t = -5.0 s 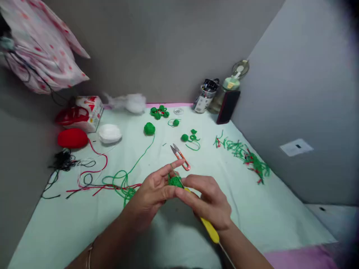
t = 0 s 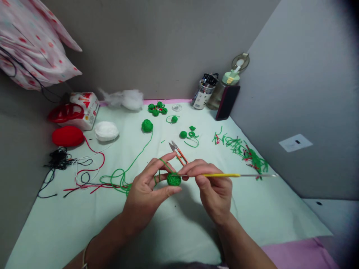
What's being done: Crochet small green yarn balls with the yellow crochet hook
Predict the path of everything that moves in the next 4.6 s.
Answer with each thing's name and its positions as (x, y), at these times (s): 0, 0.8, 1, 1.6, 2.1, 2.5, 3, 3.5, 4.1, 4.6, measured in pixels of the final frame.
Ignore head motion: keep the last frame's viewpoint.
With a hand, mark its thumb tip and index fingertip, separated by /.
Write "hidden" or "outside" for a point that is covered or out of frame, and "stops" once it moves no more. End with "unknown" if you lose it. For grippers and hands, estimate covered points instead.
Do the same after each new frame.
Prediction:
yellow crochet hook: (221, 176) (222, 174) (221, 185) (221, 217) (216, 235) (223, 214) (229, 208) (220, 163) (219, 177) (224, 172)
loose green yarn strand: (118, 180) (117, 180) (117, 180) (116, 180) (118, 180) (118, 181) (124, 185) (153, 202) (155, 205) (156, 206)
left hand: (183, 185)/(177, 155) (181, 185)/(172, 148) (180, 184)/(171, 149) (180, 183)/(168, 150) (178, 181)/(175, 153) (178, 180)/(173, 151) (177, 180)/(181, 155) (170, 171)/(178, 158) (180, 177)/(180, 155) (174, 169)/(181, 155)
right hand: (198, 175)/(187, 176) (198, 174)/(187, 176) (192, 181)/(181, 182) (189, 191)/(178, 188) (183, 192)/(173, 191) (190, 189)/(177, 186) (196, 187)/(187, 182) (202, 165)/(194, 167) (192, 169)/(185, 169) (198, 167)/(192, 166)

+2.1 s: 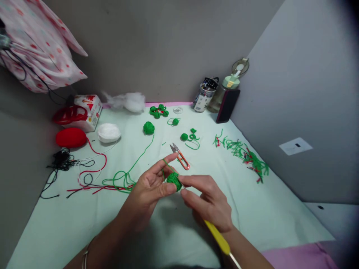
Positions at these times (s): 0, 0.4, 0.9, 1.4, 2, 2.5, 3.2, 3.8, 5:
yellow crochet hook: (218, 236) (224, 215) (230, 210) (221, 166) (220, 179) (225, 174) (196, 207) (211, 178) (209, 180)
loose green yarn strand: (121, 181) (121, 182) (127, 186) (155, 204) (157, 207) (158, 207) (159, 203) (161, 202) (159, 196)
left hand: (180, 183)/(177, 155) (179, 182)/(174, 154) (179, 181)/(183, 157) (172, 173)/(180, 160) (181, 179)/(181, 157) (176, 171)/(182, 158) (179, 173)/(178, 157) (182, 176)/(181, 159) (178, 176)/(174, 158)
right hand: (184, 194)/(175, 192) (192, 191)/(179, 187) (197, 189)/(189, 184) (203, 168)/(196, 170) (193, 171)/(187, 171) (199, 170)/(193, 168) (182, 180)/(172, 176) (184, 172)/(177, 172) (185, 173)/(179, 173)

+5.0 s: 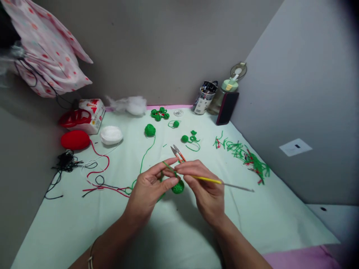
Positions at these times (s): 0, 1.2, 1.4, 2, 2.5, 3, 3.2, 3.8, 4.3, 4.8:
yellow crochet hook: (209, 179) (206, 173) (209, 169) (210, 167) (120, 202) (91, 247) (110, 237) (129, 204) (197, 164) (181, 163)
small green crocheted ball: (178, 186) (178, 188) (175, 189) (171, 188) (125, 180) (108, 196) (120, 193) (119, 187) (153, 182) (149, 175)
orange thread snips: (179, 155) (179, 155) (179, 155) (179, 155) (179, 152) (185, 158) (166, 171) (175, 170) stops
loose green yarn strand: (161, 196) (166, 196) (165, 199) (165, 197) (141, 183) (132, 186) (138, 186) (144, 183) (154, 192) (149, 189)
loose red yarn strand: (108, 188) (108, 188) (108, 188) (108, 188) (144, 195) (142, 196) (140, 195) (154, 187) (102, 188) (102, 188)
left hand: (179, 176)/(175, 159) (183, 179)/(179, 164) (181, 176)/(178, 163) (179, 174)/(177, 168) (119, 158)/(115, 169) (106, 179)/(97, 189) (119, 179)/(110, 185) (123, 163)/(119, 173) (165, 165)/(165, 163) (164, 171)/(165, 171)
right hand: (186, 173)/(180, 173) (188, 171)/(182, 172) (190, 169)/(183, 169) (191, 168)/(184, 170) (177, 158)/(176, 151) (183, 149)/(175, 155) (155, 180)/(152, 173) (161, 175)/(161, 176) (190, 154)/(181, 143) (169, 167)/(170, 178)

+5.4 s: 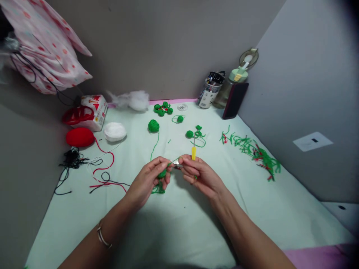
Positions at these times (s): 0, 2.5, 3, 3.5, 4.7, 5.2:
yellow crochet hook: (194, 154) hidden (166, 170) (178, 161) (183, 163) (192, 185)
small green crocheted ball: (162, 173) (203, 137) stops
loose green yarn strand: (158, 188) (140, 193) (148, 181) (133, 170) (160, 188) (174, 206)
loose red yarn strand: (109, 185) (109, 185) (109, 185) (138, 197) (145, 212) outside
left hand: (169, 162)/(172, 167) (125, 171)/(128, 160) (133, 168)/(136, 159) (127, 168)/(128, 175) (156, 181)/(155, 181) (178, 201)/(169, 198)

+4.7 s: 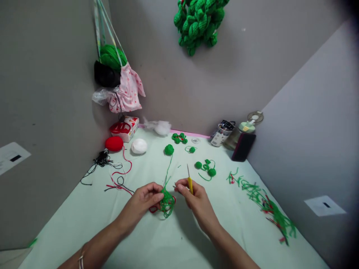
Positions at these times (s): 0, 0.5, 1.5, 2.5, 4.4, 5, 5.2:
yellow crochet hook: (190, 185) (196, 205) (226, 215) hidden (235, 190) (255, 187) (297, 192)
loose green yarn strand: (167, 203) (176, 222) (198, 213) (166, 173) (153, 190) (163, 187) (152, 185)
loose red yarn strand: (159, 207) (203, 259) (203, 259) (203, 259) (155, 221) (146, 201) (131, 190)
left hand: (166, 193)/(163, 195) (181, 217)/(173, 214) (202, 212)/(192, 206) (100, 150)/(103, 146) (144, 167)/(141, 172) (139, 163)/(135, 163) (111, 152)/(112, 148)
right hand: (175, 184)/(176, 188) (179, 210)/(182, 216) (203, 214)/(199, 204) unknown

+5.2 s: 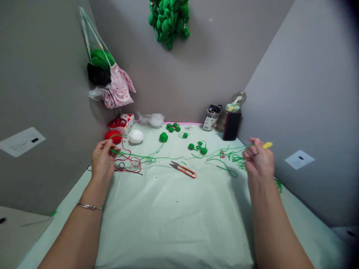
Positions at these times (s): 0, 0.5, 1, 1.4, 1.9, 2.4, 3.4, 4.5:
yellow crochet hook: (267, 146) (220, 146) (140, 164) (171, 158) (274, 142) (263, 144) (184, 166) (260, 142)
loose green yarn strand: (147, 158) (133, 159) (128, 158) (130, 154) (158, 146) (162, 173) (159, 165) (171, 155)
loose red yarn strand: (129, 161) (126, 165) (119, 162) (119, 166) (129, 158) (143, 174) stops
left hand: (110, 137)/(111, 135) (105, 135)/(110, 134) (106, 141)/(103, 140) (107, 136)/(107, 139) (111, 138)/(114, 136) (143, 172)/(141, 163) (148, 151)/(149, 150) (120, 138)/(118, 135)
right hand: (254, 134)/(251, 141) (212, 145)/(211, 143) (135, 165)/(135, 173) (157, 161)/(159, 170) (256, 136)/(258, 130) (249, 135)/(242, 139) (180, 170)/(179, 167) (237, 134)/(227, 144)

